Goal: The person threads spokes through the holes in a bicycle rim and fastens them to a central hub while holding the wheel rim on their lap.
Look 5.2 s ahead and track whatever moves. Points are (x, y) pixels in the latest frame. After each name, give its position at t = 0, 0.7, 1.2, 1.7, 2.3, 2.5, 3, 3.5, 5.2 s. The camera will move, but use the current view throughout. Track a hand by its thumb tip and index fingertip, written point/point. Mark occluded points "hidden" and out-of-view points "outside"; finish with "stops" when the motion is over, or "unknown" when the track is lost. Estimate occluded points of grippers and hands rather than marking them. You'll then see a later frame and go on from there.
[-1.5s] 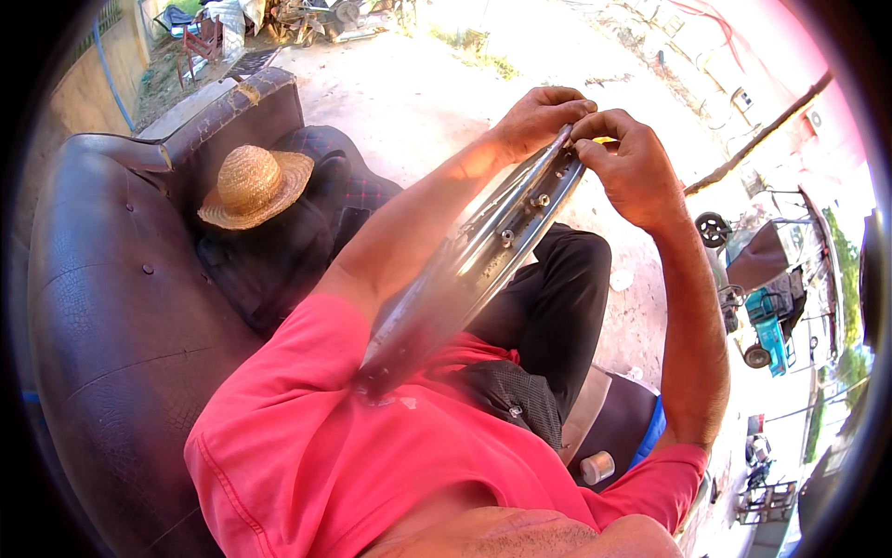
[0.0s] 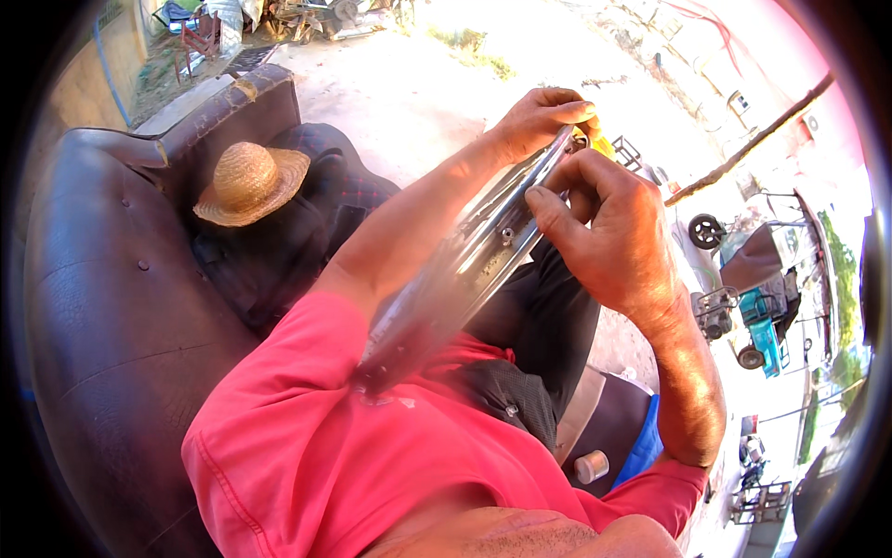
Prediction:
right hand: (554, 208)/(565, 204) (551, 204)/(565, 200) (552, 205)/(565, 197) (543, 209)/(561, 203) (554, 213)/(565, 206) (546, 214)/(560, 204) (553, 208)/(566, 199) (616, 310)/(615, 308) (533, 217)/(555, 211)

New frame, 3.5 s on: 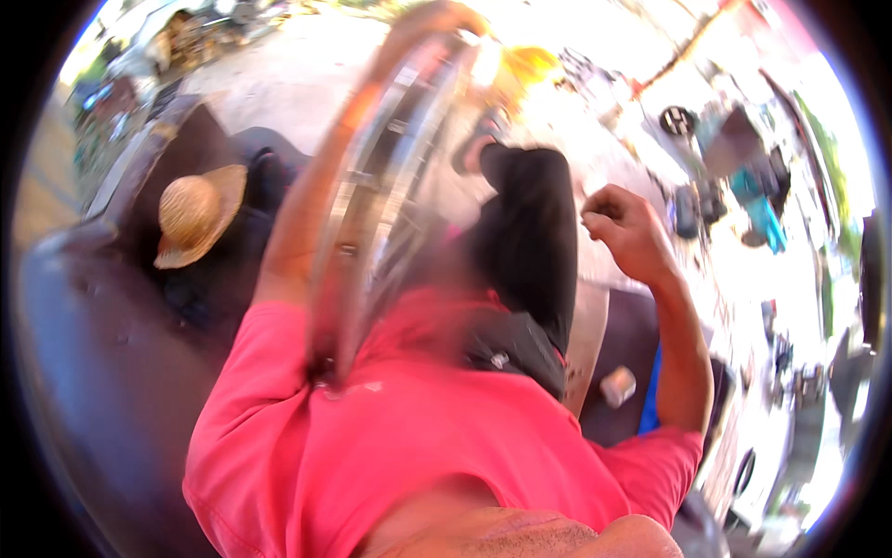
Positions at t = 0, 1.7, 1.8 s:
spoked metal bicycle wheel: (390, 209) (403, 220) (368, 230)
left hand: (484, 15)/(497, 23) (483, 17)/(493, 21) (454, 16)/(469, 19)
right hand: (592, 223)/(591, 221) (433, 148)/(449, 132) (427, 136)/(446, 119)

